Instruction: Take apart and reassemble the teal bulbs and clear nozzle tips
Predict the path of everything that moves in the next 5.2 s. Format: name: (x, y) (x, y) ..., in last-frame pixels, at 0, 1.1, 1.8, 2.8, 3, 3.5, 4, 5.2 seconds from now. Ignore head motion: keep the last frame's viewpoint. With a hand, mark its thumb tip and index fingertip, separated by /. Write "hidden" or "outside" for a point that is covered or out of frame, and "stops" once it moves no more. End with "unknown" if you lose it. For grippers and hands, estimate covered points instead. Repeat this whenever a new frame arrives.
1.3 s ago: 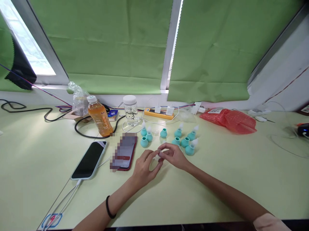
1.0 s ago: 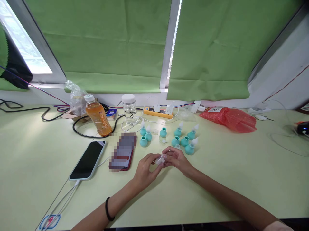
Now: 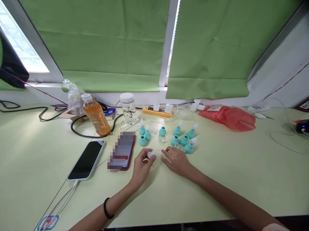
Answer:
clear nozzle tube: (152, 155) (151, 156) (155, 163) (156, 162) (156, 163) (157, 162) (157, 162) (160, 162)
left hand: (154, 156)/(153, 152) (154, 158)/(154, 154) (156, 164)/(157, 161) (158, 164)/(157, 163) (157, 164)/(157, 163) (157, 164)/(158, 163) (156, 165)/(158, 161) (158, 164)/(161, 158)
right hand: (164, 158)/(162, 153) (167, 152)/(164, 147) (162, 160)/(157, 159) (162, 162)/(158, 162) (161, 164)/(157, 164) (162, 164)/(156, 162) (162, 166)/(156, 163) (169, 149)/(163, 147)

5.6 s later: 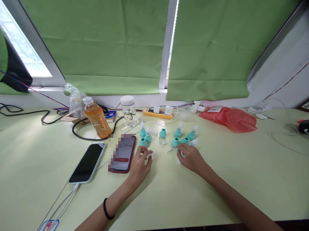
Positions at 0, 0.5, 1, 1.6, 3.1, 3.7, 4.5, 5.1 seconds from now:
teal bulb: (175, 142) (175, 142) (175, 142) (175, 143) (172, 166) (172, 168) (174, 163) (173, 167)
clear nozzle tube: (150, 156) (155, 161) (153, 156) (155, 157) (161, 164) (162, 169) (166, 158) (165, 163)
translucent white nozzle tip: hidden hidden hidden hidden hidden (151, 158) (152, 159) (160, 161)
left hand: (150, 156)/(154, 153) (156, 162)/(159, 159) (155, 161)/(161, 153) (155, 161)/(157, 150) (162, 166)/(162, 161) (164, 172)/(164, 172) (154, 159)/(155, 157) (159, 158)/(159, 159)
right hand: (179, 150)/(176, 149) (176, 153)/(172, 151) (176, 150)/(172, 148) (175, 146)/(172, 141) (171, 164)/(167, 163) (169, 174)/(168, 174) (167, 164)/(168, 166) (166, 168)/(165, 164)

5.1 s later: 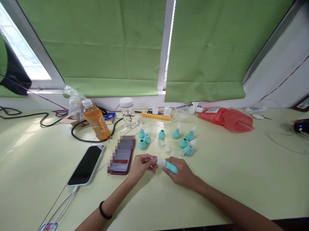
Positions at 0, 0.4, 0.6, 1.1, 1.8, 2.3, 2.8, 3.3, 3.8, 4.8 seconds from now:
teal bulb: (172, 168) (172, 169) (172, 169) (151, 158) (146, 154) stops
clear nozzle tube: (164, 164) (164, 166) (164, 167) (147, 153) (145, 148) stops
translucent white nozzle tip: (159, 162) (160, 165) (160, 165) (145, 151) (144, 146) stops
clear nozzle tube: (154, 135) (154, 135) (154, 135) (154, 135) hidden hidden (163, 163) (160, 167) stops
left hand: (157, 159)/(158, 160) (158, 163)/(158, 164) (159, 163)/(158, 165) (147, 153)/(147, 149) (145, 150)/(145, 143) (143, 154)/(142, 146) (159, 169)/(163, 161) (159, 169)/(162, 165) stops
right hand: (165, 169)/(164, 165) (163, 173)/(169, 176) (163, 174)/(169, 176) (163, 161)/(160, 154) (156, 136)/(155, 133) (155, 134)/(155, 132) (162, 166)/(162, 168) (171, 159)/(171, 160) (165, 164)/(164, 165) (166, 170)/(162, 170)

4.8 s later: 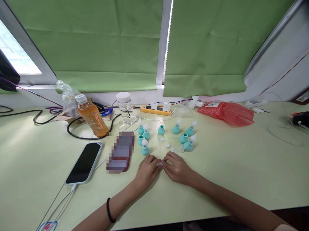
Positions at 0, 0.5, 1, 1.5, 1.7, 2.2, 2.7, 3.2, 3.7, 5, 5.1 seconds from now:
teal bulb: (183, 138) (183, 138) (183, 138) (184, 135) (181, 137) (174, 142) (173, 145) (173, 150) (173, 150) (176, 163) (176, 165)
left hand: (159, 166)/(162, 163) (160, 165)/(163, 161) (160, 167)/(163, 164) (158, 164)/(162, 154) (158, 163)/(162, 156) (159, 166)/(161, 159) (158, 164)/(158, 163) (159, 164)/(158, 159) (158, 164)/(159, 160) (161, 165)/(162, 159) (162, 167)/(163, 161)
right hand: (165, 166)/(162, 166) (175, 150)/(172, 144) (178, 146)/(175, 142) (173, 148)/(169, 143) (176, 146)/(170, 143) (174, 146)/(170, 140) (173, 147)/(171, 143) (173, 150)/(170, 146) (173, 153)/(170, 150) (171, 165)/(168, 159) (171, 166)/(168, 160)

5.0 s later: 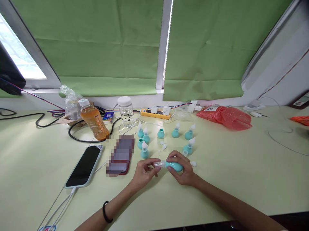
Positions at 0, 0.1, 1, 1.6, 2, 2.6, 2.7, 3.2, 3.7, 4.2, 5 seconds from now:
teal bulb: (175, 166) (175, 168) (172, 166) (172, 167) (172, 167) (173, 169) (172, 168) (153, 169) (151, 168) (153, 167) (153, 171)
translucent white nozzle tip: (194, 164) (194, 164) (194, 164) (194, 164) (194, 164) (194, 164) (194, 164) (193, 163) (193, 163) (192, 163) (166, 161)
left hand: (161, 168)/(161, 162) (161, 170)/(162, 164) (161, 173)/(166, 167) (160, 174)/(165, 167) (160, 168)/(160, 159) (163, 172)/(165, 165) (163, 172)/(164, 163) (160, 168)/(160, 161) (158, 166)/(158, 158) (158, 166)/(160, 157) (162, 169)/(162, 163)
right hand: (170, 168)/(167, 162) (170, 169)/(167, 162) (165, 176)/(162, 167) (167, 175)/(161, 165) (168, 171)/(167, 163) (168, 175)/(169, 168) (167, 176)/(167, 167) (178, 156)/(176, 151) (183, 158)/(181, 159) (195, 165)/(198, 163) (170, 160)/(167, 159)

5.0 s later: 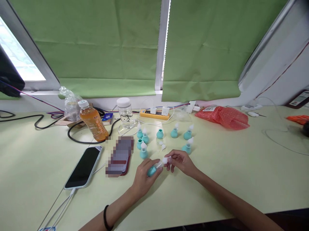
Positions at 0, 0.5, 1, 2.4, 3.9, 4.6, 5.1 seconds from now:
teal bulb: (152, 171) (152, 173) (154, 177) (178, 144) stops
clear nozzle tube: (160, 164) (159, 167) (160, 172) (180, 139) stops
translucent white nozzle tip: (165, 160) (163, 165) (163, 169) (182, 136) stops
teal bulb: (160, 134) (160, 134) (160, 134) (160, 134) (163, 139) (159, 164) (152, 164)
left hand: (161, 168)/(161, 163) (159, 170)/(160, 163) (160, 175)/(162, 167) (159, 175)/(164, 173) (159, 175)/(163, 173) (158, 170)/(159, 156) (154, 167)/(156, 157)
right hand: (168, 159)/(166, 159) (167, 165)/(166, 168) (166, 169)/(165, 172) (156, 152)/(156, 147) (163, 145)/(162, 142) (158, 153)/(157, 161) (163, 150)/(159, 145)

